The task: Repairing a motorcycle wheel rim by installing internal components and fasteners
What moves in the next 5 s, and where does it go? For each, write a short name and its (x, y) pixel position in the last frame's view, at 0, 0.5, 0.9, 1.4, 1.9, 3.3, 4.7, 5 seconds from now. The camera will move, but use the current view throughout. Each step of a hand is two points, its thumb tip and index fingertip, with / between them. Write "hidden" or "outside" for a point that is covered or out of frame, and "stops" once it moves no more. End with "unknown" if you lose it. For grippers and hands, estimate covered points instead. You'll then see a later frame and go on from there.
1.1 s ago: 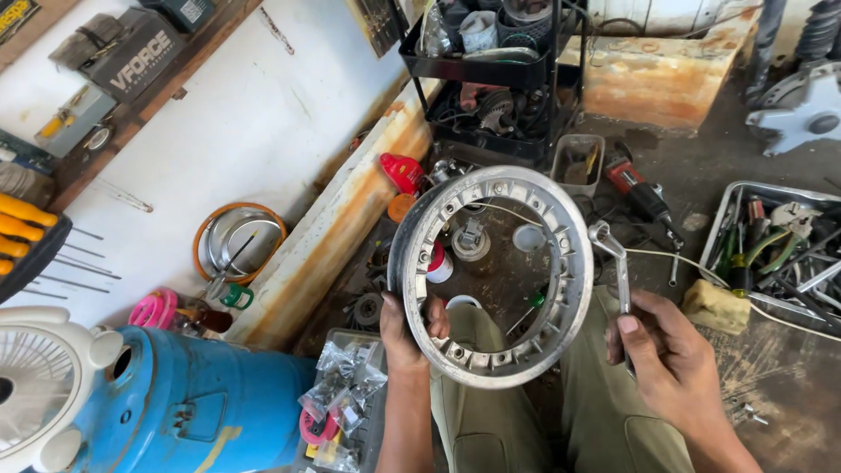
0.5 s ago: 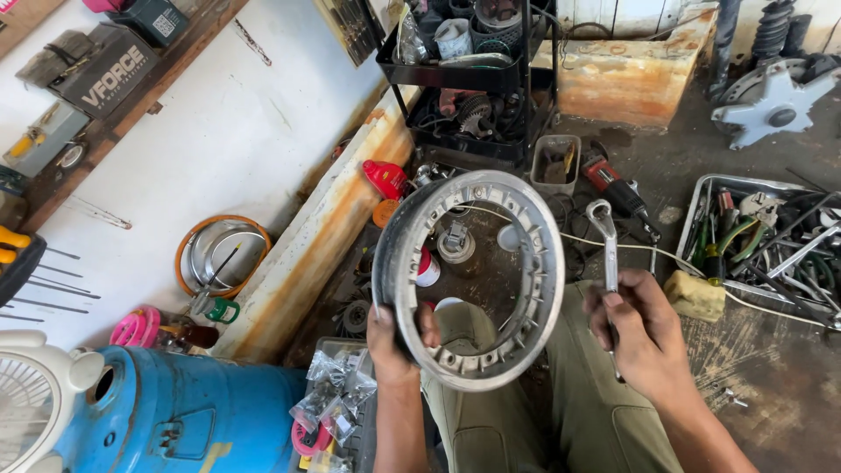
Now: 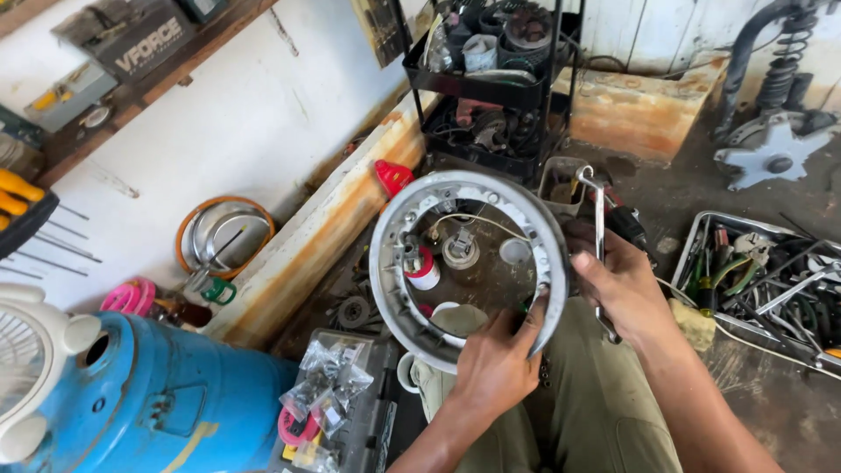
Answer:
silver metal wheel rim: (469, 272) (492, 269) (513, 308) (524, 324) (530, 337) (534, 336) stops
silver ring wrench: (599, 250) (611, 241) (608, 234) (572, 220) (523, 363) (503, 344) (527, 315) (527, 312)
left hand: (537, 346)/(542, 293) (568, 347)/(530, 276) (408, 232)/(432, 228) (449, 256)/(472, 260) (445, 284)/(465, 280) (451, 283)/(471, 281) (450, 282)/(469, 271) (452, 282)/(471, 272)
right hand: (580, 256)/(573, 231) (582, 259)/(584, 234) (580, 266)/(581, 240) (556, 256)/(549, 232) (511, 345)/(497, 345) (489, 335)/(481, 329) (514, 313)/(527, 333) (513, 310)/(528, 329)

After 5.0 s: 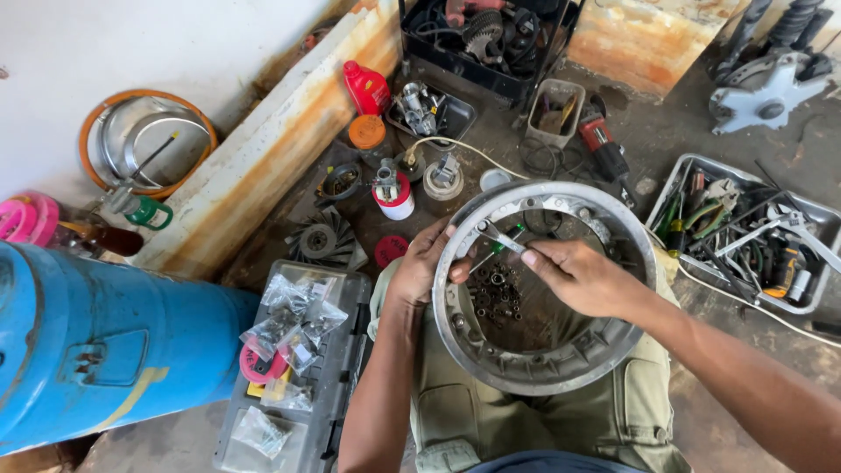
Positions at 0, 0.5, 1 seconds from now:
silver metal wheel rim: (544, 288) (548, 265) (594, 153)
silver ring wrench: (544, 264) (576, 266) (739, 228)
left hand: (452, 227)/(470, 215) (441, 212)/(460, 226) (508, 143)/(520, 139)
right hand: (529, 262)/(543, 283) (560, 257)/(576, 292) (738, 225)/(725, 224)

